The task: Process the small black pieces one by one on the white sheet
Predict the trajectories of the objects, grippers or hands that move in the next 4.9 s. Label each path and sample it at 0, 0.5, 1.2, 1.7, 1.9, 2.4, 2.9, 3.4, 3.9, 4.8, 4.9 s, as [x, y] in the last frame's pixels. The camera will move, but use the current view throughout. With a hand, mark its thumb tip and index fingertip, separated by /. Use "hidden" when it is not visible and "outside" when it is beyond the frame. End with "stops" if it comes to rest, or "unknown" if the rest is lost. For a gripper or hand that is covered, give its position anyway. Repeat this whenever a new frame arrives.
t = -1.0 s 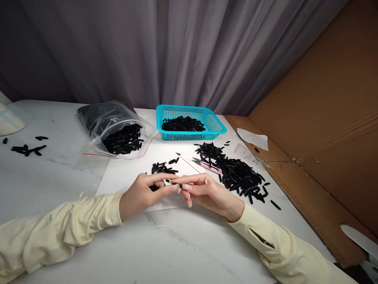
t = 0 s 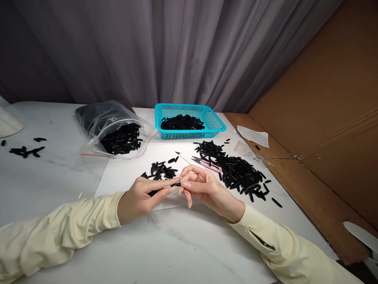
small black piece: hidden hidden hidden hidden hidden [162, 176] [180, 179] [181, 181] [183, 179] [179, 187] [180, 188]
handful of small black pieces: [152, 193] [152, 194] [153, 191] [150, 182] [150, 181] [152, 185] [156, 187] hidden hidden [156, 192] [156, 194]
left hand: [171, 188]/[183, 180] [171, 187]/[182, 179] [170, 184]/[180, 172] [164, 159]/[171, 178] [165, 159]/[161, 175] [170, 165]/[170, 177] [173, 182]/[181, 179] [174, 189]/[185, 177] [174, 188]/[184, 177] [174, 190]/[184, 182] [173, 190]/[184, 182]
right hand: [183, 183]/[184, 178] [183, 184]/[183, 177] [182, 179]/[183, 174] [178, 134]/[175, 133] [160, 174]/[156, 182] [163, 175]/[167, 181] [184, 178]/[186, 182] [183, 177]/[179, 177] [184, 173]/[183, 176] [179, 189]/[179, 165] [179, 190]/[179, 164]

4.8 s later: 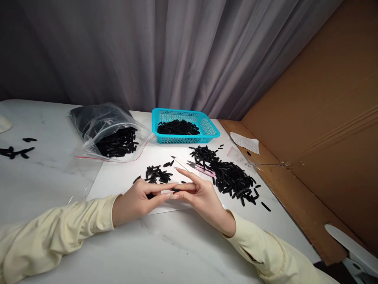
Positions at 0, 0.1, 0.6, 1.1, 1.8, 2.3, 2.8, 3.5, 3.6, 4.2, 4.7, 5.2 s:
right hand: [174, 193]/[174, 168] [174, 193]/[174, 168] [175, 194]/[170, 180] [176, 191]/[171, 176] [180, 186]/[171, 174] [180, 189]/[171, 173] [180, 189]/[171, 173] [179, 186]/[169, 176] [179, 186]/[169, 176] [178, 193]/[170, 174] stops

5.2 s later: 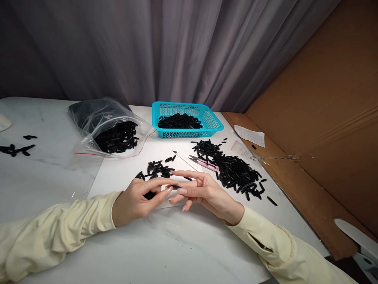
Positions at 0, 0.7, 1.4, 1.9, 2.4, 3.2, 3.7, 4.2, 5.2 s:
handful of small black pieces: [149, 195] [151, 180] [151, 184] [150, 185] [149, 184] [152, 192] [152, 194] [150, 196] [150, 196]
left hand: [167, 190]/[176, 183] [167, 174]/[173, 170] [163, 157]/[173, 167] [163, 158]/[173, 170] [160, 156]/[173, 169] [172, 170]/[176, 178] [170, 191]/[182, 181] [167, 191]/[183, 183] [166, 190]/[181, 178]
right hand: [181, 191]/[171, 172] [190, 129]/[188, 115] unknown

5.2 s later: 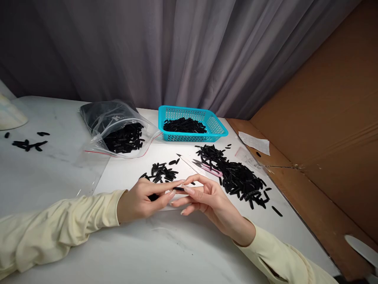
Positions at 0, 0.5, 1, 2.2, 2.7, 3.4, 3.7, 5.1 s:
small black piece: hidden hidden hidden [178, 187] [183, 189] [180, 198] [179, 200] [176, 194]
handful of small black pieces: [153, 197] [154, 193] [150, 180] [152, 197] [154, 198] stops
left hand: [170, 192]/[184, 181] [171, 189]/[183, 176] [163, 156]/[175, 172] [175, 178]/[184, 182] [172, 197]/[187, 185] [176, 200]/[187, 183] [177, 203]/[190, 187] [174, 198]/[189, 188]
right hand: [187, 188]/[185, 186] [188, 187]/[187, 183] [188, 116]/[189, 112] [183, 185]/[184, 197] [186, 184]/[180, 192] [180, 194]/[177, 196] [180, 196]/[178, 199] [183, 197]/[181, 200]

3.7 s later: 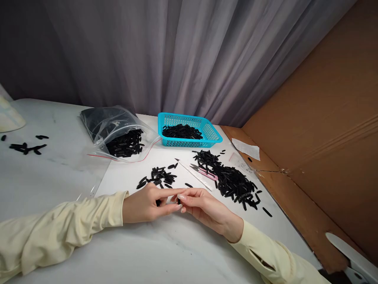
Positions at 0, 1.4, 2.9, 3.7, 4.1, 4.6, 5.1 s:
left hand: [176, 205]/[188, 189] [174, 199]/[187, 190] [170, 191]/[160, 215] [174, 194]/[161, 213] [173, 191]/[151, 216] [174, 190]/[150, 215] [174, 193]/[158, 214]
right hand: [180, 197]/[178, 200] [182, 198]/[180, 201] [183, 197]/[177, 196] stops

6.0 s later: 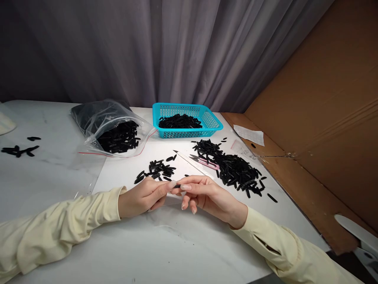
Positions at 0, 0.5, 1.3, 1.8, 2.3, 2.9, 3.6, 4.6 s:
small black piece: hidden hidden hidden hidden hidden [177, 188] [179, 182] [177, 180]
left hand: [172, 185]/[175, 203] [173, 184]/[169, 208] [173, 184]/[156, 212] [166, 156]/[177, 182] [166, 154]/[163, 182] [174, 175]/[182, 177] [177, 184]/[186, 177] [173, 178]/[186, 175]
right hand: [184, 188]/[176, 186] [184, 188]/[178, 185] [183, 189]/[176, 186] [239, 157]/[237, 160] [158, 181]/[155, 186] [178, 178]/[182, 188] [179, 182]/[171, 179] [183, 178]/[177, 181]

